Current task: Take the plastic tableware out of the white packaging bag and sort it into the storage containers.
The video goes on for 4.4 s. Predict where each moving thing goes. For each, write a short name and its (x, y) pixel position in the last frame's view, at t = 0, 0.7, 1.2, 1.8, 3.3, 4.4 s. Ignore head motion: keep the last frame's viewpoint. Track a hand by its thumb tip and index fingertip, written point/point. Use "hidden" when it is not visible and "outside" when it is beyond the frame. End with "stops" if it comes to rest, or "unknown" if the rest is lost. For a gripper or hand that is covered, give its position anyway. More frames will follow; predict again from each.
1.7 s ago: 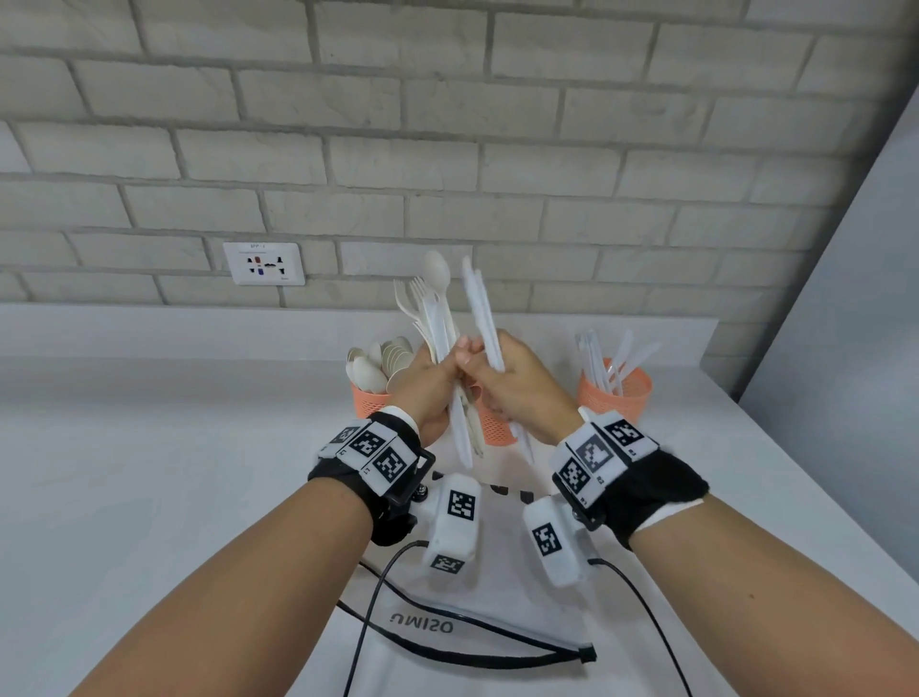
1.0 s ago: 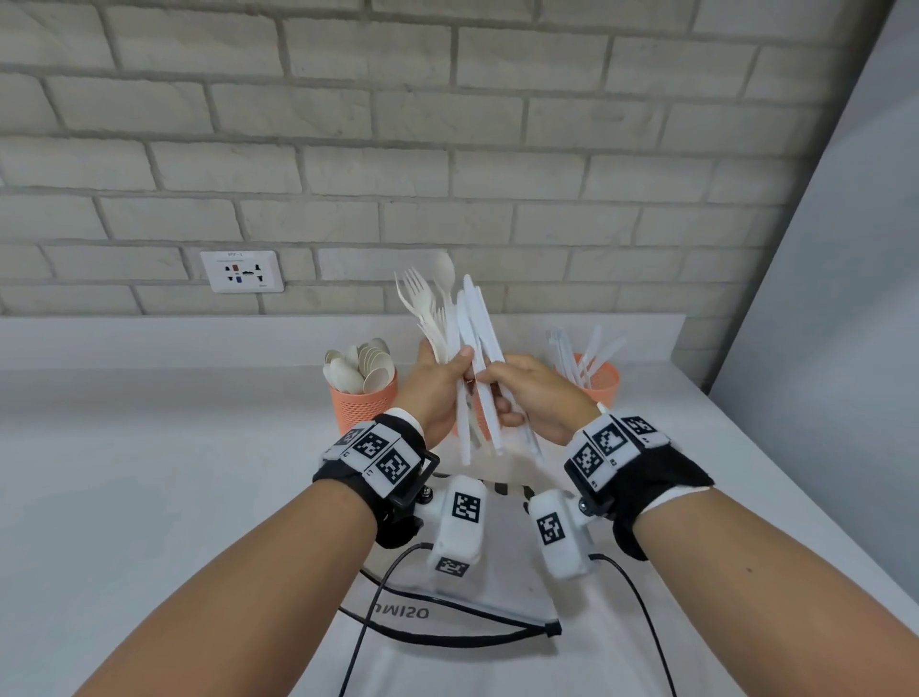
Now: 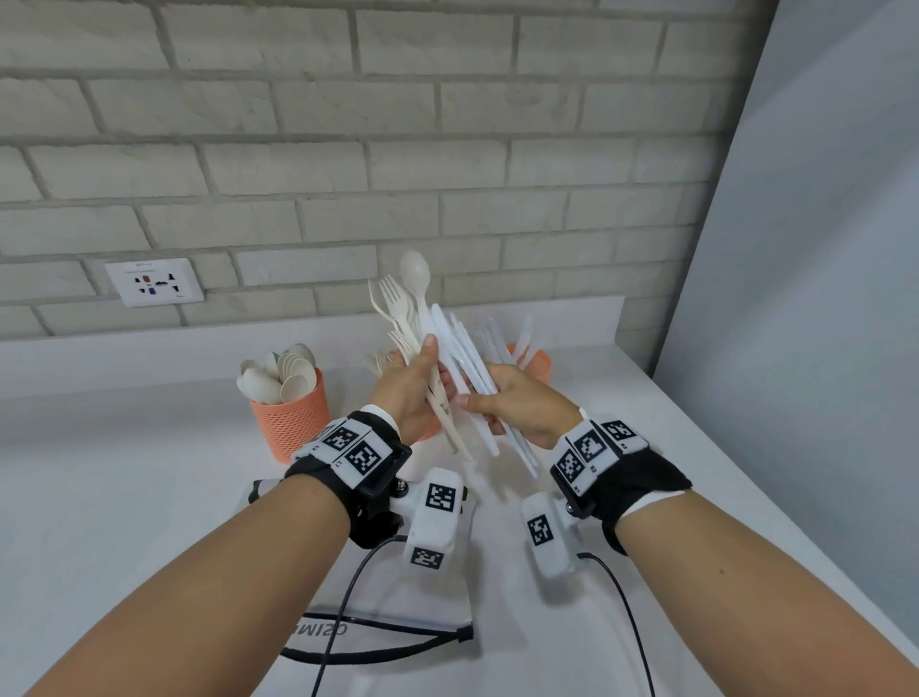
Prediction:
bunch of white plastic knives: (478, 381) (531, 305) hidden hidden hidden hidden
bunch of cream plastic forks: (418, 356) (420, 351) (417, 359) (387, 362) (444, 273) hidden
cream plastic spoon: (422, 305) (428, 299) (428, 305) (460, 270) (311, 357) (312, 314)
left hand: (432, 334)/(451, 344) (436, 334)/(445, 334) (436, 336)/(439, 333) (409, 346)/(418, 348) (323, 361)/(321, 318) (285, 330)/(269, 288)
right hand: (454, 398)/(449, 393) (514, 311)/(513, 302) (478, 298)/(494, 276) (450, 266)/(447, 270) (423, 300)/(432, 275) (308, 288)/(293, 272)

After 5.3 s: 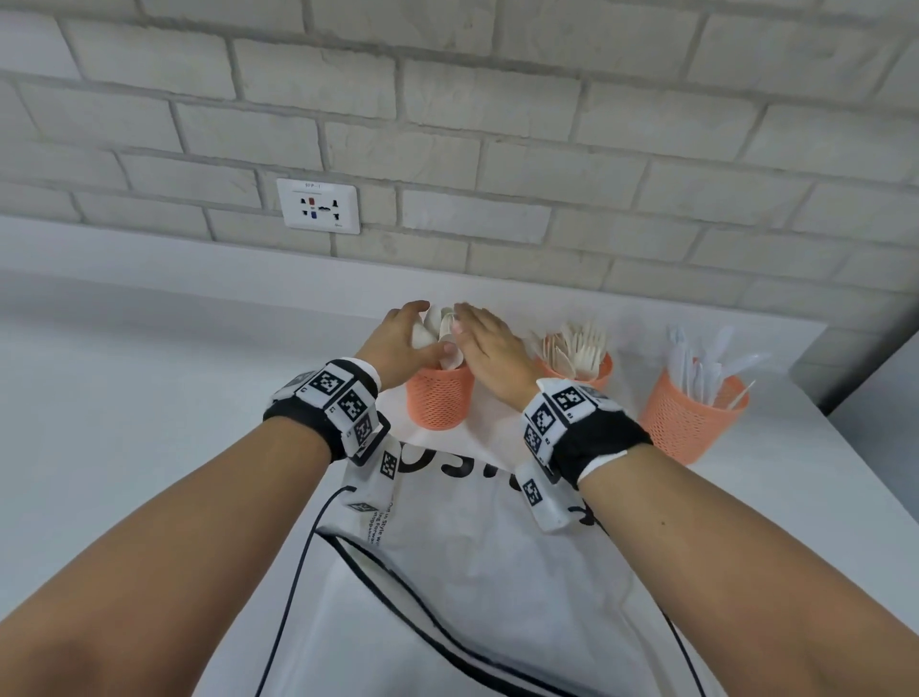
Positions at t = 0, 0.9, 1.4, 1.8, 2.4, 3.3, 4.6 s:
white zip packaging bag: (474, 560) (494, 493) (522, 520) (528, 549) (520, 539) (534, 587) (534, 587)
bunch of mixed plastic cutlery: hidden (493, 535) (459, 532) (466, 540) (498, 561) (650, 482) (504, 395)
left hand: (452, 343)/(425, 299) (470, 423)/(460, 434) (494, 476)/(479, 488) (490, 485)/(482, 491) (428, 484)/(467, 473) (499, 534)/(485, 548) (527, 358)/(525, 364)
right hand: (456, 324)/(456, 306) (561, 550)/(530, 524) (474, 572)/(438, 500) (513, 581)/(491, 505) (542, 574)/(491, 520) (603, 470)/(593, 437) (479, 469)/(477, 396)

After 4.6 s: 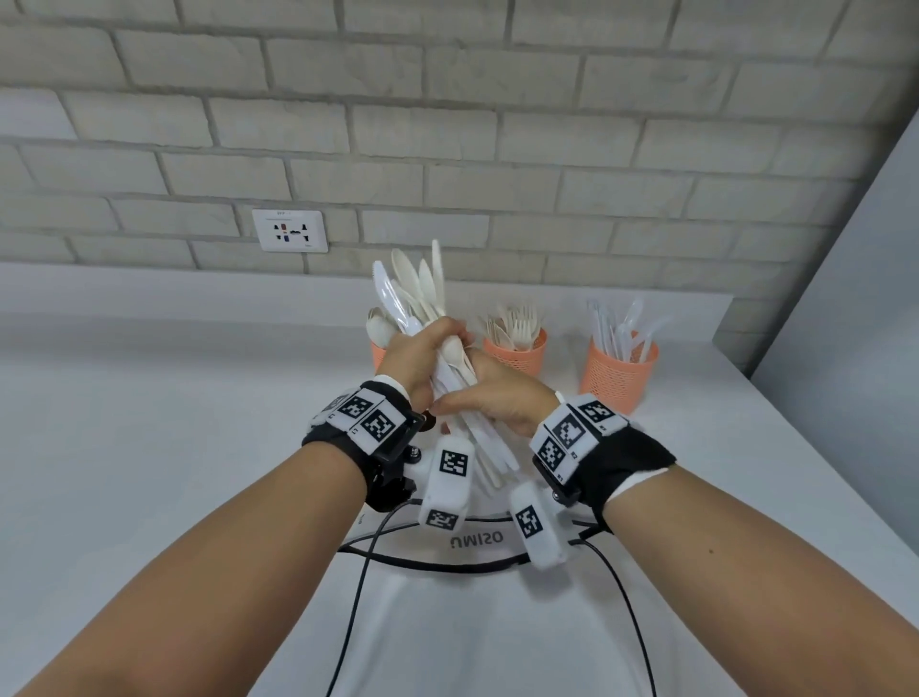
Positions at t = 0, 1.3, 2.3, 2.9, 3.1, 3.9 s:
bunch of mixed plastic cutlery: (442, 352) (432, 348) (451, 368) (423, 329) (428, 331) (432, 330)
bunch of white plastic knives: hidden hidden (431, 256) (486, 318) (497, 319) (570, 385)
left hand: (462, 326)/(460, 331) (459, 309)/(465, 330) (478, 345)/(465, 338) (442, 298)/(434, 305) (440, 295)/(431, 304) (443, 292)/(416, 307)
right hand: (429, 413)/(427, 362) (462, 339)/(470, 359) (428, 269)/(438, 269) (463, 353)/(479, 355) (483, 357)/(490, 361) (561, 402)/(561, 410)

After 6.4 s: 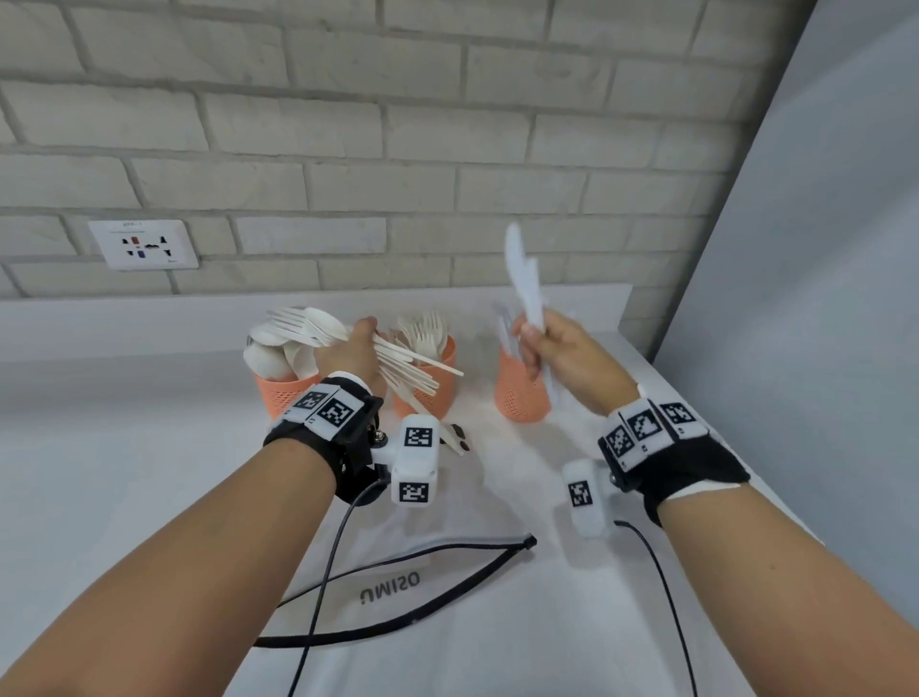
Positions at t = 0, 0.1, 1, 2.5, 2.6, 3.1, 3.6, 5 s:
bunch of mixed plastic cutlery: hidden (371, 352) (376, 353) (291, 341) (293, 344) (296, 342) (301, 354) (312, 355)
bunch of white plastic knives: (531, 305) (584, 260) (518, 324) hidden hidden hidden hidden hidden
bunch of cream plastic forks: hidden hidden hidden (321, 336) (319, 330) (281, 315) (347, 331) (432, 255)
right hand: (524, 325)/(514, 338) (568, 275)/(556, 272) (505, 288)/(503, 268) (323, 396)/(336, 367) (336, 374)/(336, 359) (292, 343)/(306, 334) (347, 299)/(331, 307) (417, 241)/(404, 239)

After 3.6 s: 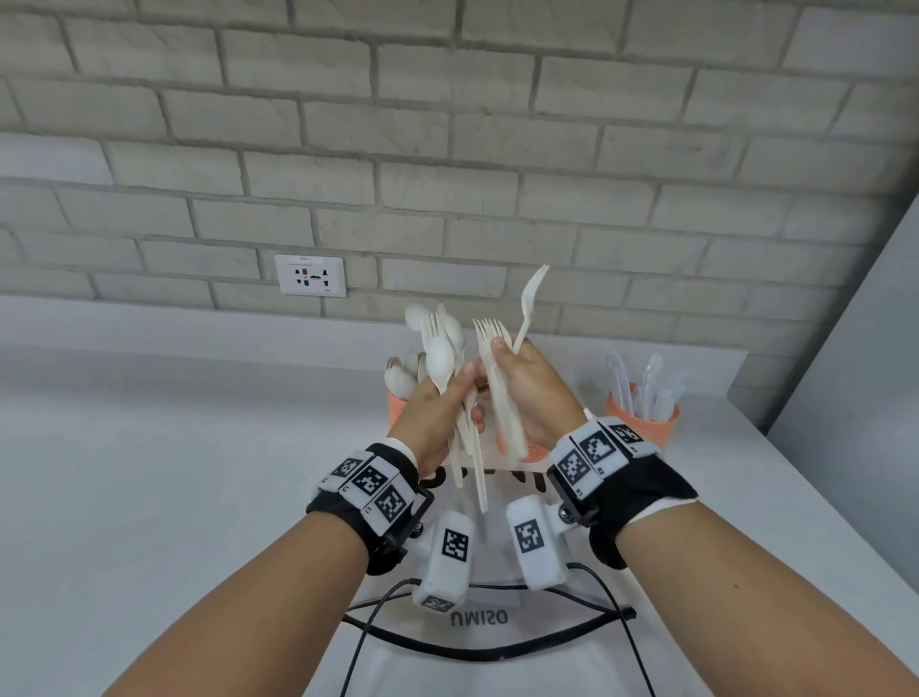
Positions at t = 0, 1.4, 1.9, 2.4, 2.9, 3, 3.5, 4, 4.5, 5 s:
bunch of mixed plastic cutlery: (448, 381) (455, 382) (467, 374) (469, 363) (476, 364) (472, 364) (432, 365) (467, 378) (448, 387) (450, 402)
bunch of cream plastic forks: (507, 366) (589, 310) (607, 314) (572, 351) (531, 377) (531, 377) hidden hidden hidden hidden
bunch of cream plastic spoons: hidden hidden hidden hidden hidden hidden (486, 377) (498, 309) (519, 301) (500, 360)
left hand: (475, 363)/(494, 375) (477, 352)/(492, 368) (482, 375)/(487, 365) (481, 356)/(486, 344) (489, 363)/(494, 349) (486, 361)/(490, 348) (455, 361)/(456, 356) (493, 390)/(499, 381) (470, 370)/(491, 380) (484, 399)/(503, 397)
right hand: (492, 338)/(476, 343) (556, 294)/(546, 291) (565, 298)/(578, 304) (540, 342)/(554, 340) (547, 336)/(539, 322) (531, 324)/(524, 321) (498, 393)/(480, 382) (469, 323)/(486, 312) (502, 302)/(496, 313) (483, 366)/(486, 378)

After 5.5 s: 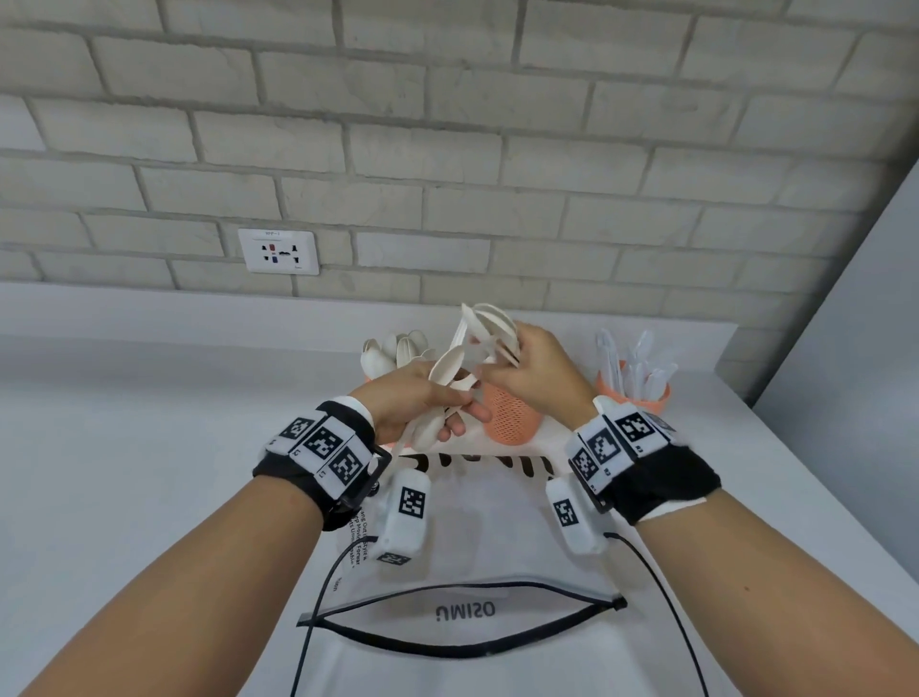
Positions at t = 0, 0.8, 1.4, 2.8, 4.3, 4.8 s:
bunch of mixed plastic cutlery: (442, 388) (437, 342) (445, 348) (389, 342) hidden hidden
bunch of cream plastic spoons: (495, 342) (613, 340) (589, 329) (480, 314) (453, 314) (427, 332)
left hand: (473, 395)/(485, 386) (455, 310)/(474, 325) (462, 313)/(483, 327) (401, 288)/(413, 299) (412, 356)/(387, 345) (391, 313)/(391, 313)
right hand: (478, 361)/(469, 336) (583, 327)/(589, 331) (557, 321)/(559, 327) (448, 341)/(463, 341) (428, 302)/(425, 320) (404, 315)/(445, 293)

